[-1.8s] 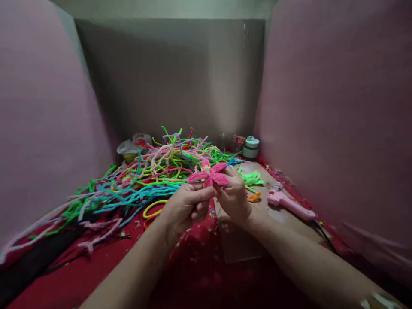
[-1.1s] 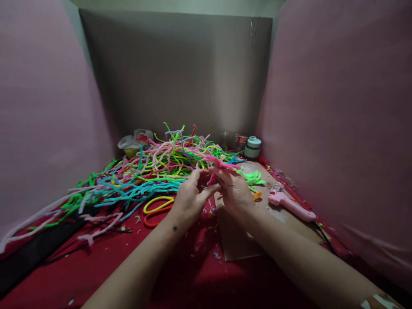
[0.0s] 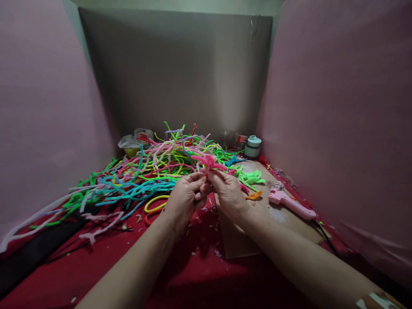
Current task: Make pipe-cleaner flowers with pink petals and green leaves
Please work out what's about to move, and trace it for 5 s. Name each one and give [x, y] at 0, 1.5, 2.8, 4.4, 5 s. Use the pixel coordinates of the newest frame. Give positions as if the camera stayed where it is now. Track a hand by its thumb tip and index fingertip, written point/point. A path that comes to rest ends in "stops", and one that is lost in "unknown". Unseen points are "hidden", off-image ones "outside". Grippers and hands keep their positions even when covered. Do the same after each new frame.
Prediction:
pink pipe-cleaner flower: [209, 162] [209, 170] [209, 171] [215, 166] [213, 168]
scissors with red and yellow handles: [160, 208] [160, 208] [160, 208] [149, 206] [162, 195]
left hand: [211, 177]/[208, 180] [215, 183]/[207, 186] [191, 174]/[193, 179] [147, 206]/[157, 204] [153, 198]/[162, 185]
right hand: [210, 172]/[202, 176] [214, 177]/[208, 182] [212, 177]/[211, 184] [218, 174]/[215, 178] [216, 175]/[214, 180]

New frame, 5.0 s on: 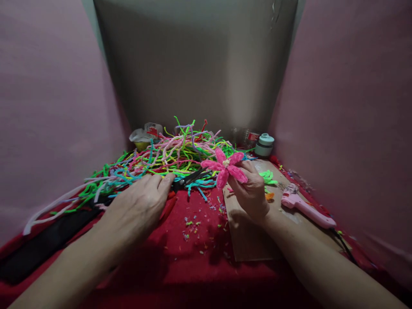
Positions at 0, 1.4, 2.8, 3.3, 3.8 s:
scissors with red and yellow handles: [173, 191] [175, 189] hidden [172, 203] [172, 203]

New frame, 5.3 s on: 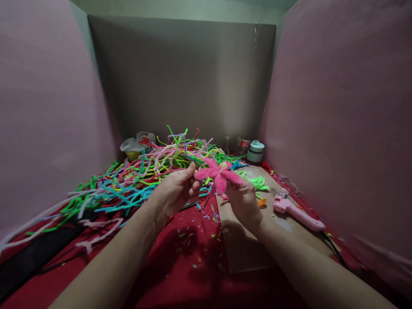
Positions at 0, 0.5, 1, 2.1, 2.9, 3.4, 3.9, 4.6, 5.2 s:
pink pipe-cleaner flower: [218, 173] [216, 169] [216, 171] [218, 171] [210, 167] [208, 168] [210, 169] stops
left hand: [201, 167]/[201, 181] [218, 188]/[216, 187] [211, 185]/[211, 193] [217, 188]/[215, 192] [213, 180]/[210, 188] [203, 180]/[203, 187] [208, 177]/[206, 185] [206, 184]/[203, 195] [205, 186]/[206, 188]
right hand: [221, 179]/[218, 183] [220, 175]/[217, 178] [214, 180]/[211, 177] [218, 179]/[219, 179] [208, 177]/[211, 177] [205, 179]/[206, 179] unknown

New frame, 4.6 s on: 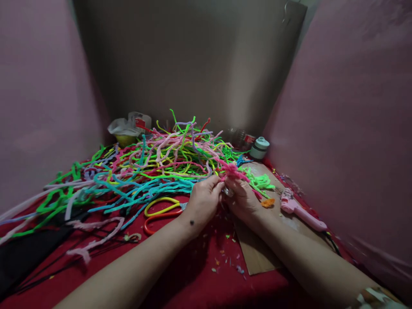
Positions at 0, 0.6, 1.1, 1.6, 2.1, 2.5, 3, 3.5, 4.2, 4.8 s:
pink pipe-cleaner flower: [231, 171] [231, 170] [231, 172] [233, 171] [230, 169] [232, 169] [231, 168] [229, 171] [227, 172] [220, 165]
left hand: [224, 184]/[221, 196] [226, 186]/[227, 189] [230, 187]/[225, 193] [231, 183]/[230, 195] [226, 179]/[226, 191] [228, 183]/[226, 195] [222, 184]/[220, 189] [226, 182]/[221, 189] [219, 186]/[220, 185] [216, 178]/[214, 182]
right hand: [225, 179]/[223, 179] [229, 182]/[229, 189] [228, 181]/[225, 180] [233, 181]/[232, 187] [229, 183]/[224, 180] [232, 181]/[226, 181] [228, 183]/[223, 179] [226, 181]/[220, 179] [225, 180]/[220, 181] [230, 194]/[225, 196]

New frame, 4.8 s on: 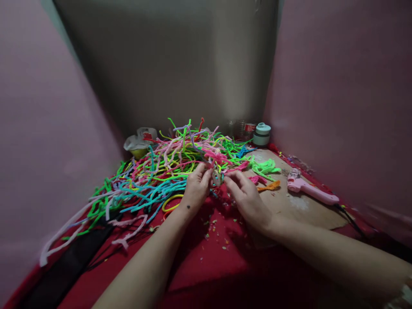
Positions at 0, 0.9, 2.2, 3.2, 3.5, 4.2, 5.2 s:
pink pipe-cleaner flower: [216, 158] [216, 156] [220, 162] stops
left hand: [214, 170]/[214, 174] [214, 171]/[214, 176] [213, 174]/[212, 179] [218, 171]/[215, 177] [219, 171]/[217, 177] [219, 178]/[217, 184] [219, 178]/[217, 183]
right hand: [225, 181]/[222, 184] [206, 225]/[205, 236] [220, 171]/[219, 175] [220, 170]/[217, 167] [220, 171]/[220, 169] [221, 170]/[222, 174] [221, 170]/[218, 168]

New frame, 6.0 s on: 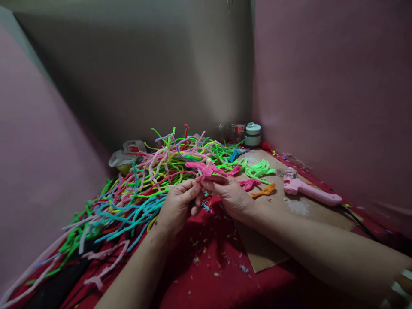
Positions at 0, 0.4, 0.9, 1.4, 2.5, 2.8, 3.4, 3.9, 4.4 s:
left hand: [201, 184]/[200, 196] [203, 184]/[205, 199] [204, 185]/[208, 200] [213, 192]/[204, 184] [207, 186]/[204, 191] [204, 188]/[205, 193] [205, 190]/[208, 193] [211, 189]/[206, 187] [204, 186]/[201, 192]
right hand: [204, 183]/[200, 181] [206, 181]/[204, 192] [206, 184]/[203, 195] [208, 180]/[206, 185] [206, 185]/[208, 182] [206, 186]/[205, 185] [205, 183]/[201, 191] [205, 182]/[205, 188] [205, 184]/[211, 192]

